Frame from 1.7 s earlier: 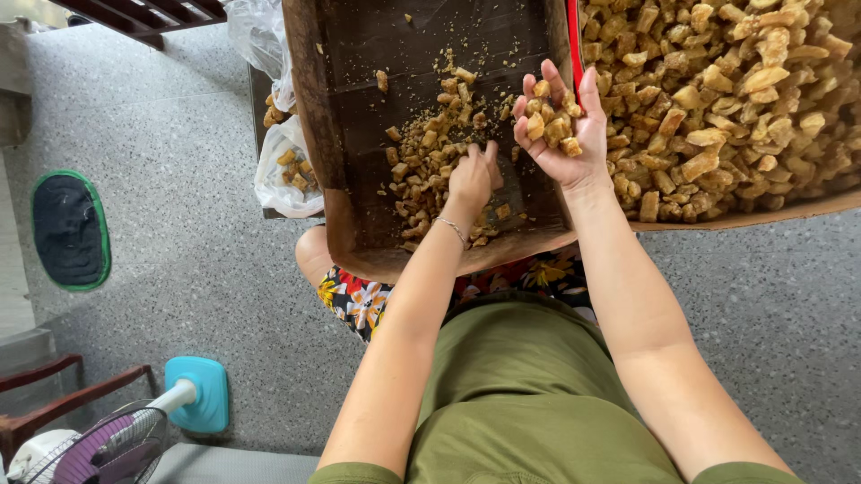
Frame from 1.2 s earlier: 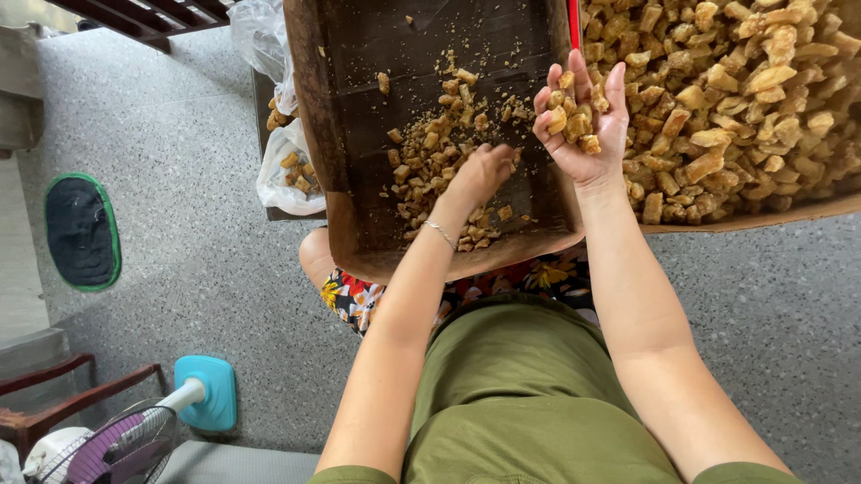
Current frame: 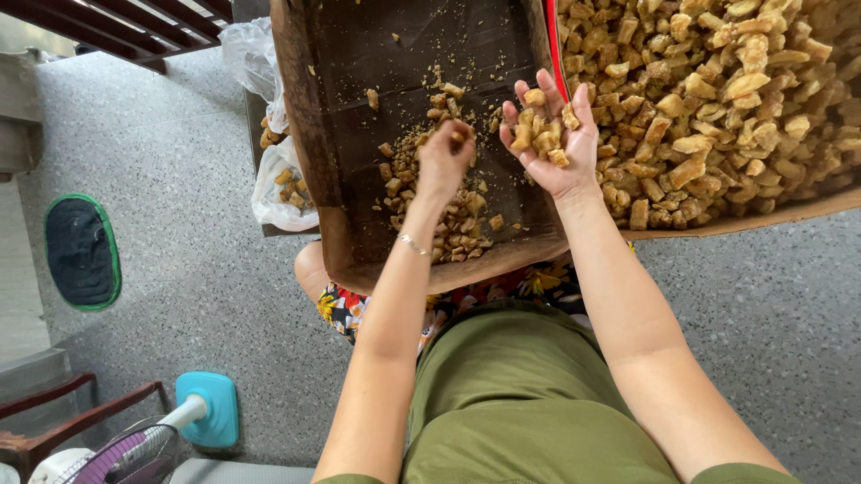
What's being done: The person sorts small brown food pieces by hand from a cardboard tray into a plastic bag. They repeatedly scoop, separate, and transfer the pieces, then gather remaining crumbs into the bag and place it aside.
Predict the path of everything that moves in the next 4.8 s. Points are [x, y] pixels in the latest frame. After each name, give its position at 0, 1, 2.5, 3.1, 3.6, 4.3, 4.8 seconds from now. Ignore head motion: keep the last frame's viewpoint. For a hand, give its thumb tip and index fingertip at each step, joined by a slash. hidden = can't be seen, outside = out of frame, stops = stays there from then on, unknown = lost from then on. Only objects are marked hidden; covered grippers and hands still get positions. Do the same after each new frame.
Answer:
handful of brown food pieces: [541, 130] [729, 39] hidden hidden hidden hidden hidden
handful of brown food pieces: hidden hidden [504, 174] [493, 168] [513, 173] [497, 158] [501, 156]
left hand: [473, 142]/[475, 133] [463, 206]/[468, 192] [443, 109]/[461, 73] [439, 105]/[449, 102] [453, 117]/[459, 99] [481, 150]/[488, 128] [430, 101]/[430, 86]
right hand: [586, 85]/[546, 76] outside [512, 140]/[501, 149] [516, 128]/[491, 134] [526, 134]/[511, 150] [539, 125]/[494, 126] [526, 124]/[497, 134]

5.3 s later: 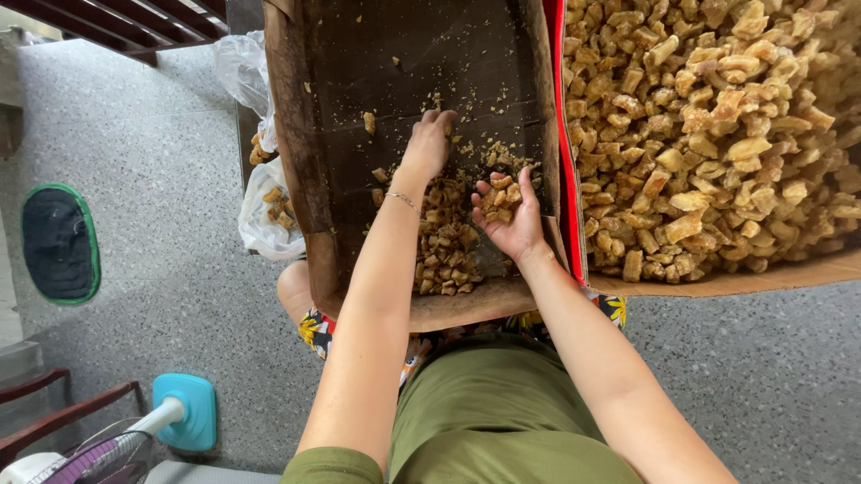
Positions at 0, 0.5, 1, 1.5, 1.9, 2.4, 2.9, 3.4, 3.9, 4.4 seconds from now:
left hand: [438, 145]/[454, 113] [462, 201]/[471, 172] [443, 180]/[451, 168] [469, 154]/[472, 145] [463, 113]/[473, 106] [463, 121]/[466, 118] [409, 186]/[419, 176] [282, 61]/[295, 53] [362, 133]/[353, 120] [406, 172]/[412, 148]
right hand: [530, 171]/[497, 178] [529, 174]/[494, 176] [528, 179]/[501, 184] [524, 177]/[494, 180] [523, 172]/[497, 175] [526, 174]/[500, 179] [528, 178]/[502, 184] [526, 179]/[501, 184] [523, 174]/[491, 177] [513, 175]/[478, 176]

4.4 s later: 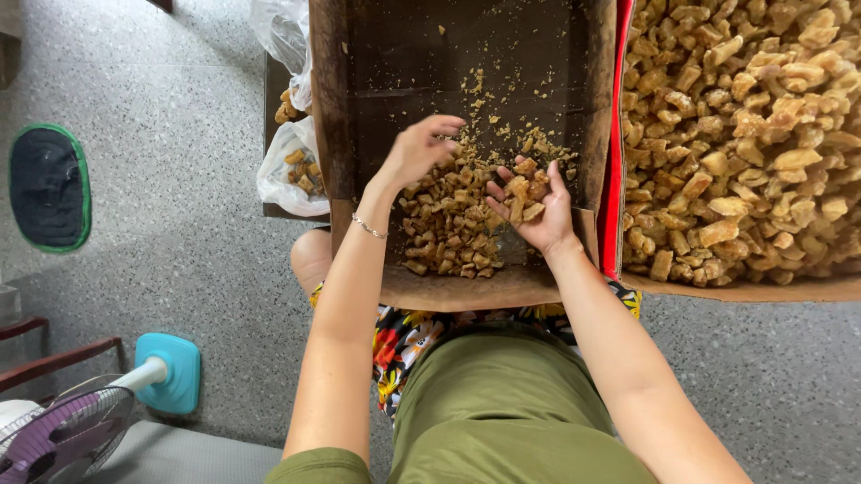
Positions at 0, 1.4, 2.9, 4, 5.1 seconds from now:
handful of brown food pieces: hidden [541, 210] [532, 211] [539, 208] [571, 189]
left hand: [450, 148]/[458, 125] [428, 158]/[430, 139] [448, 176]/[465, 163] [455, 199]/[473, 187] [426, 221]/[425, 202]
right hand: [557, 165]/[520, 162] [552, 182]/[535, 196] [554, 181]/[529, 183] [573, 179]/[543, 183] [592, 163]/[575, 170]

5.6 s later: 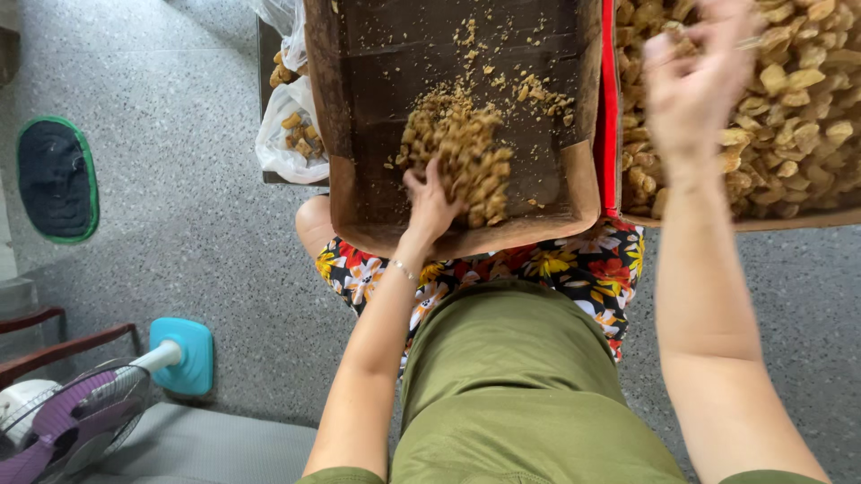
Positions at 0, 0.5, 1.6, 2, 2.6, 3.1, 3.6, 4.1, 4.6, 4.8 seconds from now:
left hand: [460, 203]/[435, 158] [473, 204]/[474, 191] [483, 164]/[474, 154] [442, 203]/[441, 186] [453, 192]/[461, 181] [456, 170]/[457, 147] [453, 181]/[453, 168] [510, 214]/[522, 209] [492, 161]/[509, 139] [486, 173]/[496, 141]
right hand: [660, 49]/[710, 5] [493, 211]/[490, 200] [531, 133]/[509, 141] [551, 124]/[536, 137] [556, 122]/[535, 131] [554, 121]/[530, 133] [555, 121]/[530, 126] [556, 122]/[541, 124] [559, 123]/[541, 122] [563, 124]/[543, 126]

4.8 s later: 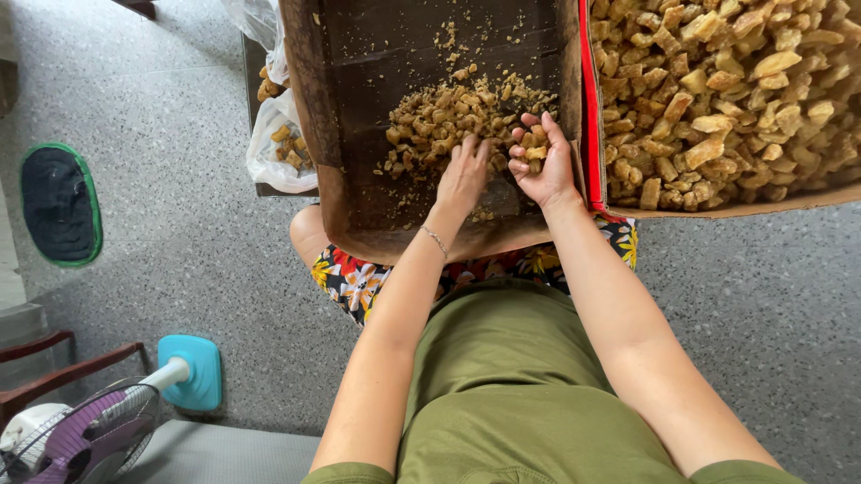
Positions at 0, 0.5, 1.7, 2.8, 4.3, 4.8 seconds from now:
left hand: [476, 169]/[484, 137] [479, 172]/[482, 161] [465, 173]/[462, 159] [476, 177]/[481, 164] [427, 161]/[421, 139] [418, 166]/[412, 156]
right hand: [549, 116]/[529, 120] [551, 113]/[529, 117] [549, 116]/[525, 117] [551, 113]/[524, 116] outside [512, 134]/[504, 135]

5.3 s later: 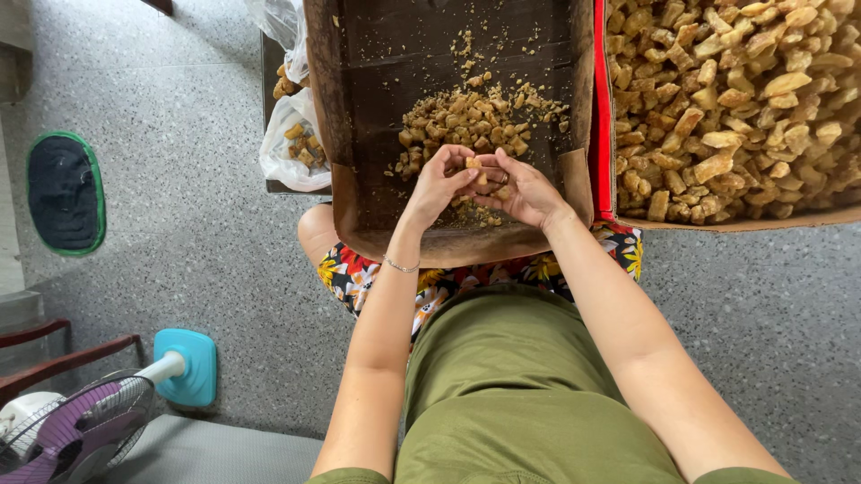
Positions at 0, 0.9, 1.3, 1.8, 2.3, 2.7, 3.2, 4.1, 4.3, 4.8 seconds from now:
handful of brown food pieces: [503, 191] [536, 166] [526, 168] [526, 172] [532, 169] [533, 165] [534, 168] [533, 168] [533, 167] [523, 170]
left hand: [476, 168]/[474, 158] [407, 166]/[402, 146] [399, 171]/[400, 157] [411, 139]/[409, 120] [407, 154]/[399, 147] [379, 143]/[394, 133] [417, 165]/[417, 161] [435, 147]/[437, 132] [428, 147]/[430, 127] [504, 160]/[526, 139]
right hand: [503, 149]/[476, 158] [537, 145]/[532, 149] [532, 140]/[521, 144] [529, 144]/[514, 153] [545, 137]/[526, 147] [557, 130]/[528, 144] [554, 134]/[535, 149] [552, 134]/[532, 146] [556, 132]/[531, 142] [549, 132]/[509, 138]

